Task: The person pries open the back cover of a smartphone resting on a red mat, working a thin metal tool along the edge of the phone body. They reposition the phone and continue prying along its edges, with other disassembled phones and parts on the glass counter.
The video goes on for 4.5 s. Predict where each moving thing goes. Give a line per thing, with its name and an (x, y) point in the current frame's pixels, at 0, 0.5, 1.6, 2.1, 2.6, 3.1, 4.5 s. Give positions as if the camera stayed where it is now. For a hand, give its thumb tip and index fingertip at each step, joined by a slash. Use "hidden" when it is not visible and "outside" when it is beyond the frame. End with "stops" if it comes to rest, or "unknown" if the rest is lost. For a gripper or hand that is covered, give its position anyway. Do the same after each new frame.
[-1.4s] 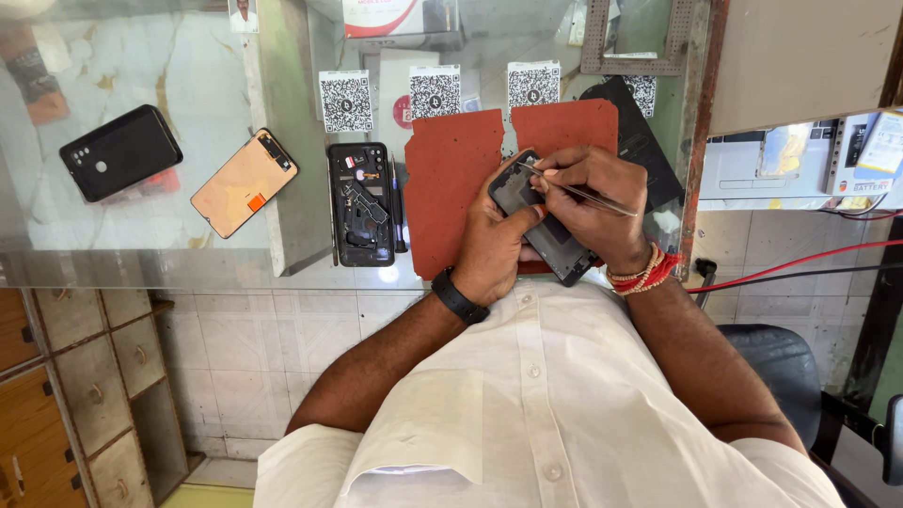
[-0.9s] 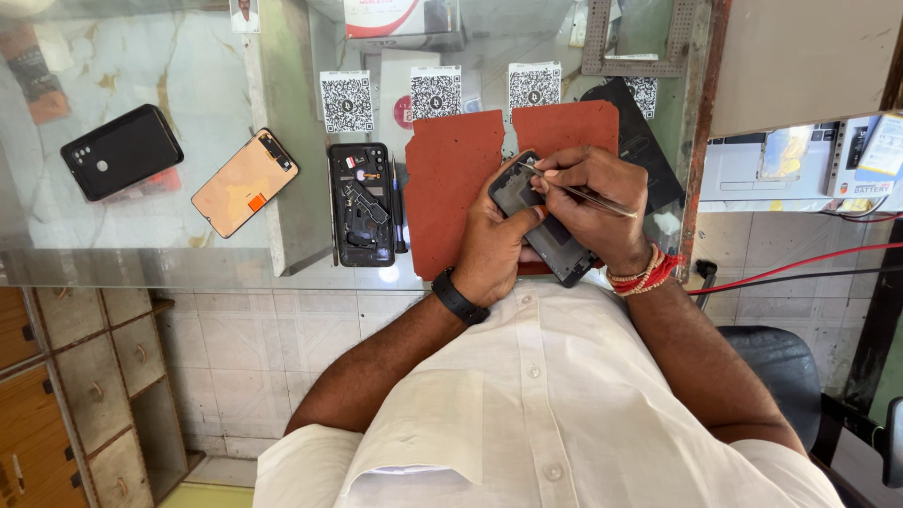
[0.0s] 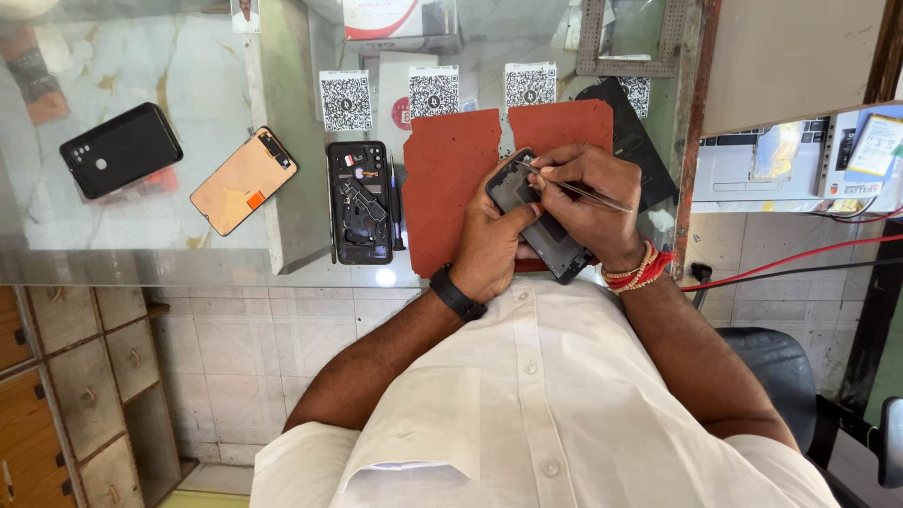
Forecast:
thin metal tweezers: (577, 188) (575, 189) (578, 187) (582, 180) (585, 176) (592, 163) (584, 172)
right hand: (539, 177)/(548, 178) (537, 178)/(547, 177) (538, 178)/(553, 178) (544, 172)/(553, 171) (547, 171)/(556, 166) (550, 157)/(561, 154) (539, 168)/(550, 165)

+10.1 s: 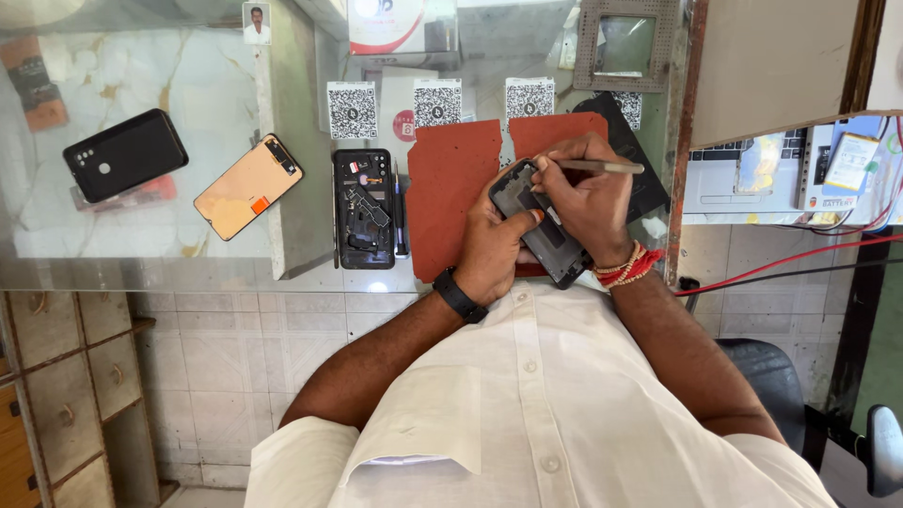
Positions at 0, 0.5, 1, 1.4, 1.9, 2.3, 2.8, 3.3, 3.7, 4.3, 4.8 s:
dark grey phone body: (540, 224) (541, 226) (542, 226) (541, 226) (541, 226) (540, 226) (519, 220) (544, 228) stops
thin metal tweezers: (593, 167) (594, 170) (600, 167) (596, 150) (596, 156) (610, 151) (563, 227) (602, 175) (588, 178) stops
left hand: (535, 217)/(524, 167) (538, 216)/(529, 165) (536, 220)/(528, 166) (537, 218)/(527, 166) (536, 218)/(527, 170) (536, 217)/(526, 165) (515, 210)/(506, 175) (535, 216)/(526, 166) stops
right hand: (545, 161)/(555, 158) (542, 165)/(555, 166) (548, 162)/(560, 161) (543, 151)/(554, 158) (545, 153)/(557, 160) (557, 152)/(566, 152) (547, 190)/(559, 183) (556, 170)/(562, 157) (545, 174)/(552, 168) (542, 170)/(549, 170) (546, 162)/(556, 163)

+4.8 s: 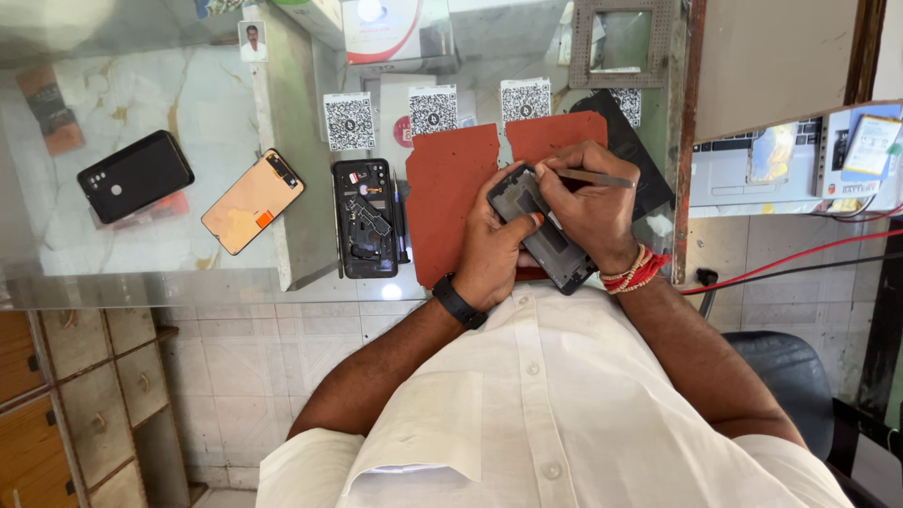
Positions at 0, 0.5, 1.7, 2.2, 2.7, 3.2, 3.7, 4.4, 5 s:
thin metal tweezers: (584, 175) (582, 170) (577, 179) (580, 177) (583, 167) (576, 171) (615, 160) (529, 234) (590, 204)
left hand: (535, 219)/(521, 165) (534, 220)/(520, 167) (533, 221)/(518, 169) (534, 220)/(519, 167) (533, 219)/(518, 166) (534, 220)/(520, 167) (535, 220)/(520, 162) (543, 233)/(520, 163) (513, 222)/(508, 178)
right hand: (543, 166)/(553, 166) (533, 167)/(542, 168) (528, 175)/(534, 176) (535, 169)/(540, 169) (538, 161)/(546, 165) (538, 160)/(552, 167) (590, 146)/(577, 159) (529, 174)/(533, 166) (574, 151)/(579, 170)

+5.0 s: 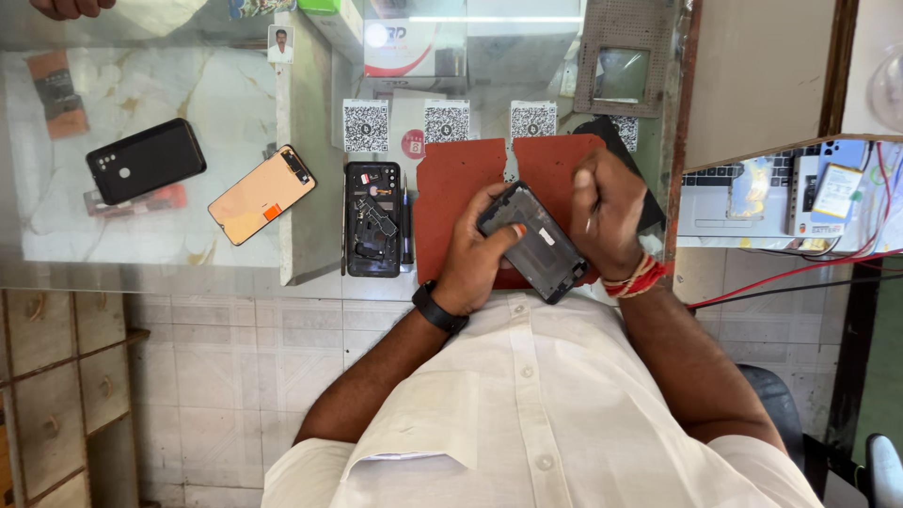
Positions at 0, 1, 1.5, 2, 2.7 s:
thin metal tweezers: (591, 214) (573, 139) (549, 208) (547, 207) (542, 222)
left hand: (518, 228)/(515, 187) (504, 222)/(521, 214) stops
right hand: (580, 164)/(583, 182) (559, 158)/(554, 168) (515, 213)/(515, 200) (508, 207)/(512, 202) (505, 212)/(511, 207)

